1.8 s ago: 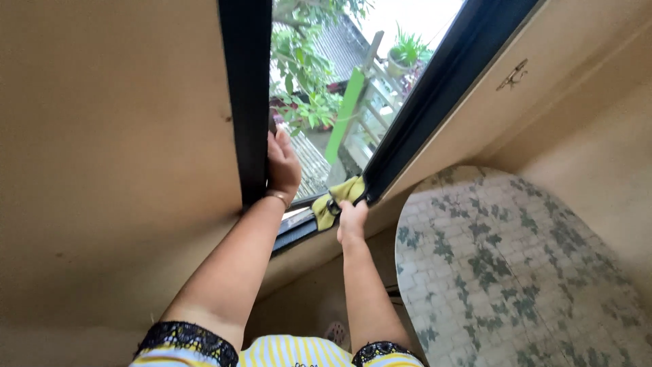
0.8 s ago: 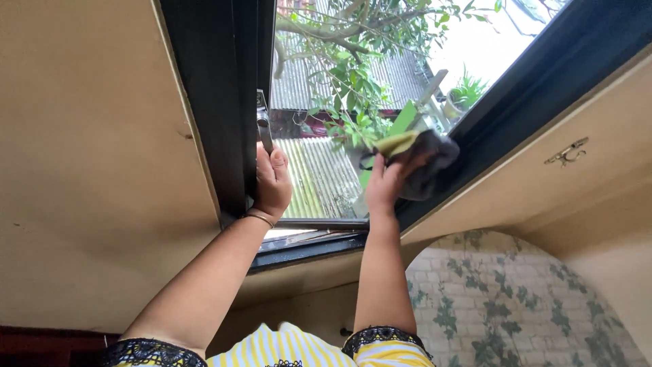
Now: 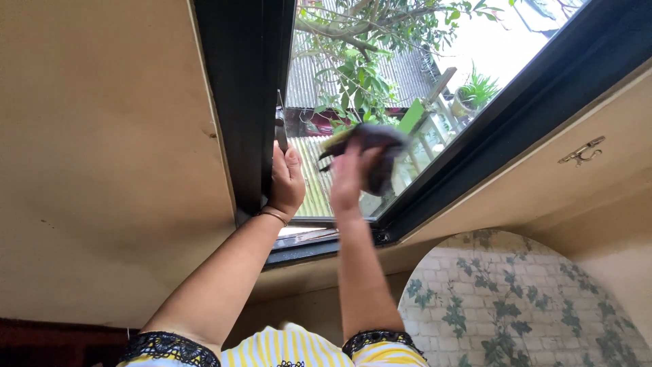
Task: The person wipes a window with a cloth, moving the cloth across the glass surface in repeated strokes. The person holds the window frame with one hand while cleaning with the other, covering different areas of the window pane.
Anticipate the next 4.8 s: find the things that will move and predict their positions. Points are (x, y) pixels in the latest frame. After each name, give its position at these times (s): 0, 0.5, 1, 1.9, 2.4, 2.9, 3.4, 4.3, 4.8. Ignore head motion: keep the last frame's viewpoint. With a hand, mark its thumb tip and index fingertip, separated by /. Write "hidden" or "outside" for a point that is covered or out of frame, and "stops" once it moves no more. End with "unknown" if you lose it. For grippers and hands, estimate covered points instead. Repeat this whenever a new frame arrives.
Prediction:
grey and yellow cloth: (369, 153) (353, 203) (408, 130) (342, 159) (350, 211) (342, 185) (362, 202) (409, 181) (326, 210)
left hand: (292, 150)/(296, 163) (292, 147)/(286, 137) (293, 150)/(290, 144) (292, 150)/(295, 160) (290, 145)/(295, 153) (292, 151)/(292, 150) (294, 153)/(297, 157) (296, 150)/(288, 138) (290, 145)/(292, 151)
right hand: (345, 139)/(373, 139) (347, 190)/(347, 194) (370, 133)/(387, 117) (325, 159)/(346, 146) (365, 195)/(361, 193) (336, 179)/(339, 178) (347, 195)/(352, 193) (386, 176)/(405, 169) (330, 205)/(331, 205)

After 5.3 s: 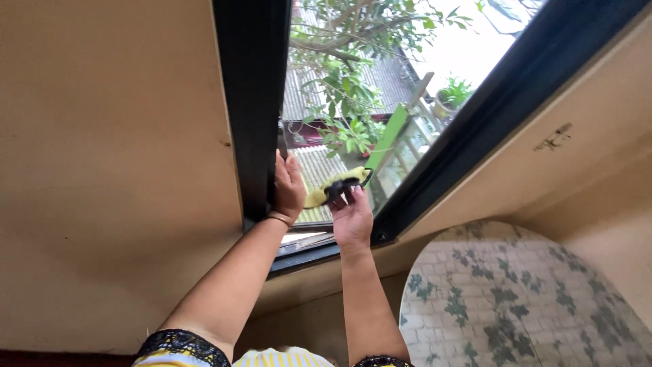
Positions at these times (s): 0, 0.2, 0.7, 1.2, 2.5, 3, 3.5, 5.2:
grey and yellow cloth: (338, 188) (347, 205) (342, 179) (318, 89) outside (426, 109) outside hidden
black-framed glass window sash: (367, 107) (361, 111) (361, 99) (371, 88) (377, 70) (372, 69) (384, 63) hidden
left hand: (291, 158)/(280, 148) (290, 159)/(288, 156) (353, 188)/(337, 178) (358, 112)/(330, 90) (508, 7)/outside (428, 125)/(454, 120) outside unknown
right hand: (357, 188)/(354, 182) (367, 196)/(366, 187) (357, 198)/(353, 179) (547, 55)/(602, 33) (552, 66)/(601, 48) (542, 65)/(598, 43) (553, 69)/(603, 50) (559, 73)/(604, 55)

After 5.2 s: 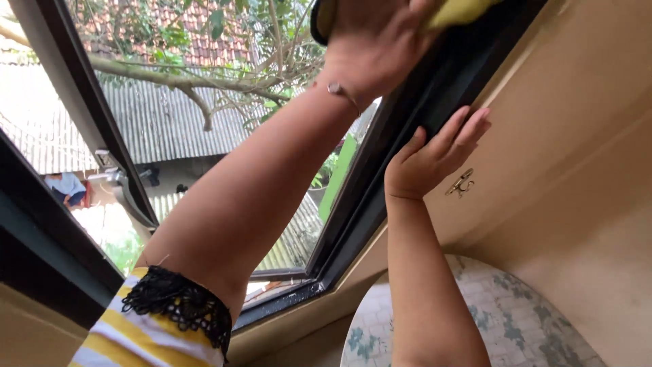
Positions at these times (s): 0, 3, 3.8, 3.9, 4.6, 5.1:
grey and yellow cloth: hidden (286, 213) (169, 155) (205, 127) (242, 256) (216, 283)

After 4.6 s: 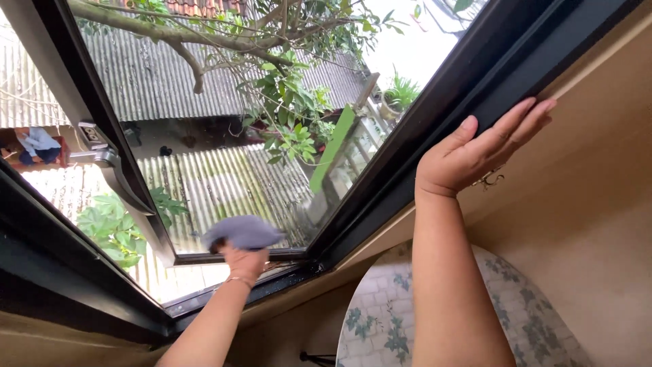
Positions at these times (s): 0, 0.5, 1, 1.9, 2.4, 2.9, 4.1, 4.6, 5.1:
grey and yellow cloth: (242, 233) (215, 261) (284, 249) (316, 221) (203, 129) (347, 172) hidden hidden (469, 69)
left hand: (248, 246)/(256, 240) (220, 245)/(212, 264) (264, 241)/(278, 231) (324, 241)/(328, 222) (255, 142)/(238, 127) (359, 195)/(361, 179) unknown
right hand: (486, 122)/(534, 103) (485, 125)/(535, 106) (484, 126)/(534, 106) (481, 122)/(529, 102) (478, 119)/(526, 100) (470, 121)/(524, 100) (473, 126)/(523, 105) (467, 126)/(517, 104) (480, 141)/(531, 119)

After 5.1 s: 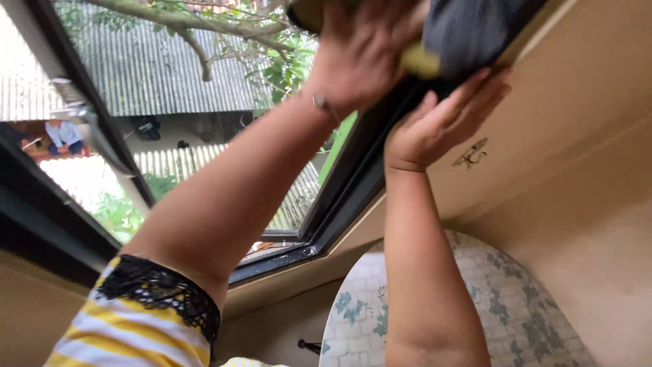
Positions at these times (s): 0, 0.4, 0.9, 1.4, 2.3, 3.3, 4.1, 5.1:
grey and yellow cloth: (428, 25) (333, 160) (270, 232) (183, 196) (193, 139) (184, 173) (323, 129) (220, 26)
left hand: (403, 58)/(423, 18) (331, 176)/(345, 163) (266, 247)/(282, 234) (204, 195)/(193, 194) (233, 149)/(235, 127) (217, 183)/(182, 156) (332, 147)/(347, 129) (274, 70)/(265, 39)
right hand: (438, 98)/(487, 74) (431, 95)/(478, 71) (429, 92)/(472, 70) (433, 92)/(473, 71) (426, 90)/(467, 66) (428, 89)/(469, 68) (429, 92)/(479, 72) (429, 93)/(474, 69)

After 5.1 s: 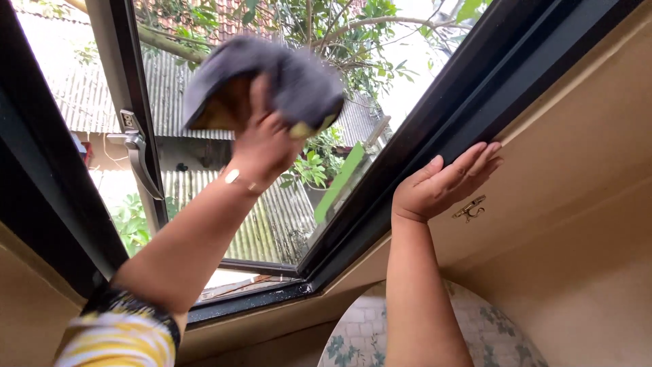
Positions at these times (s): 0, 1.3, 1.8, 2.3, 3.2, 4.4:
grey and yellow cloth: (265, 87) (305, 256) (218, 268) (228, 225) (194, 217) (235, 119)
left hand: (305, 127)/(300, 100) (304, 263)/(319, 255) (227, 285)/(228, 270) (238, 225)/(239, 215) (225, 229)/(207, 204) (289, 138)/(260, 108)

